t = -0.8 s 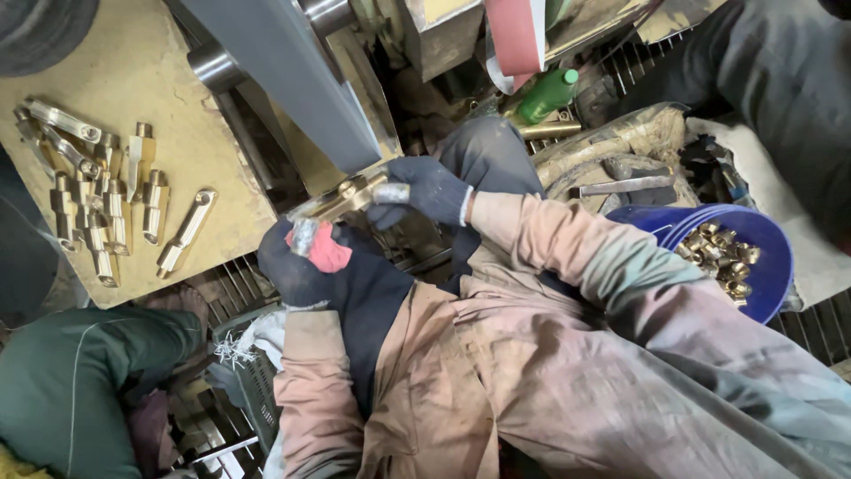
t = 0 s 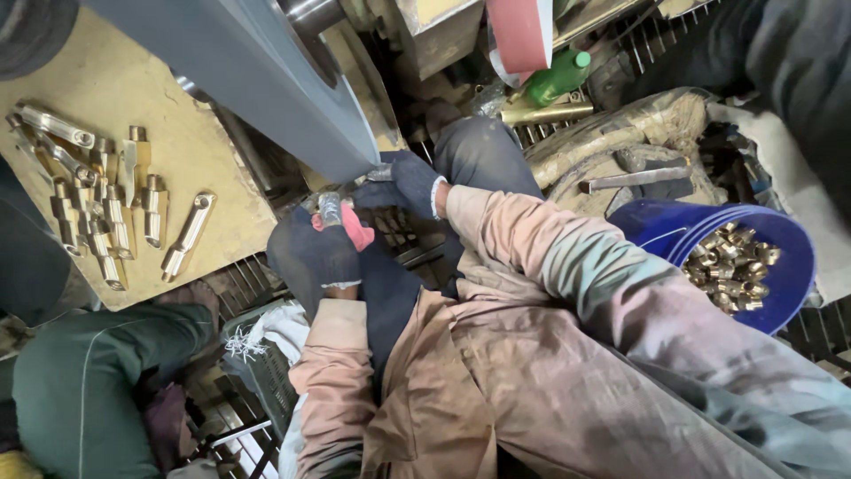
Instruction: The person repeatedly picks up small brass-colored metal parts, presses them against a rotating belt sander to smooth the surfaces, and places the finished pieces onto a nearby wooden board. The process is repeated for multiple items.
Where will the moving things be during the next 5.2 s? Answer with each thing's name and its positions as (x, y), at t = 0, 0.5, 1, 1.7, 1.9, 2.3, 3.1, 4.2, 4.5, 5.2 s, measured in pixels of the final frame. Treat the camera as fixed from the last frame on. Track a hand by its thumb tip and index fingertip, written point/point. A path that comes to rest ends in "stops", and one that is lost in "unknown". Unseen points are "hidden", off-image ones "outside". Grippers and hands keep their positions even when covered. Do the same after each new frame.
brass lever handle: (346, 189) (352, 203) (415, 262) (382, 180) (377, 172) (374, 166) (413, 246) (382, 169) stops
left hand: (349, 202)/(332, 205) (350, 224)/(351, 221) (394, 296)/(387, 264) (354, 210)/(356, 200) (355, 193)/(361, 192) (363, 189)/(368, 188) (341, 256)/(339, 240) (385, 198)/(378, 179) stops
right hand: (366, 171)/(351, 168) (382, 182)/(368, 185) (445, 270)/(419, 229) (404, 180)/(389, 160) (397, 166)/(386, 149) (390, 151)/(387, 148) (442, 271)/(420, 229) (397, 172)/(391, 147) (401, 172)/(400, 146) (402, 168)/(402, 145)

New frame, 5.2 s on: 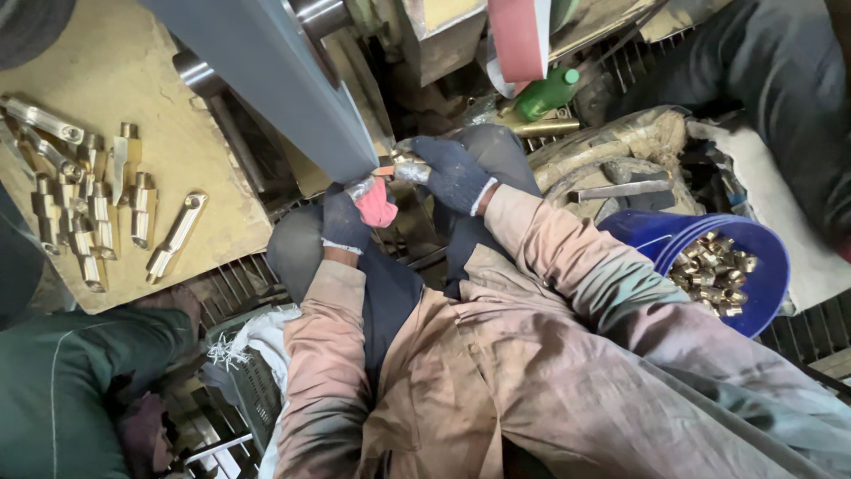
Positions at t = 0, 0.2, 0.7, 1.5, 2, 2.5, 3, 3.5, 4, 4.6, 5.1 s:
brass lever handle: (383, 170) (389, 169) (385, 168) (393, 168) (385, 167) (437, 247) (437, 262) (408, 179) (379, 170) (386, 175) (391, 211)
left hand: (383, 197)/(374, 178) (391, 196)/(382, 177) (388, 194)/(379, 176) (389, 190)/(386, 173) (379, 186)/(378, 169) (398, 258)/(406, 237) (377, 258)/(386, 253) (378, 187)/(390, 191) (376, 183)/(383, 188) (369, 179)/(377, 189) (354, 178)/(367, 192)
right hand: (402, 170)/(402, 148) (412, 168)/(413, 148) (404, 163)/(409, 149) (416, 167)/(416, 151) (400, 162)/(405, 149) (472, 274)/(457, 231) (481, 273)/(455, 234) (426, 185)/(420, 155) (396, 169)/(396, 145) (405, 170)/(399, 164) (415, 248)/(413, 229)

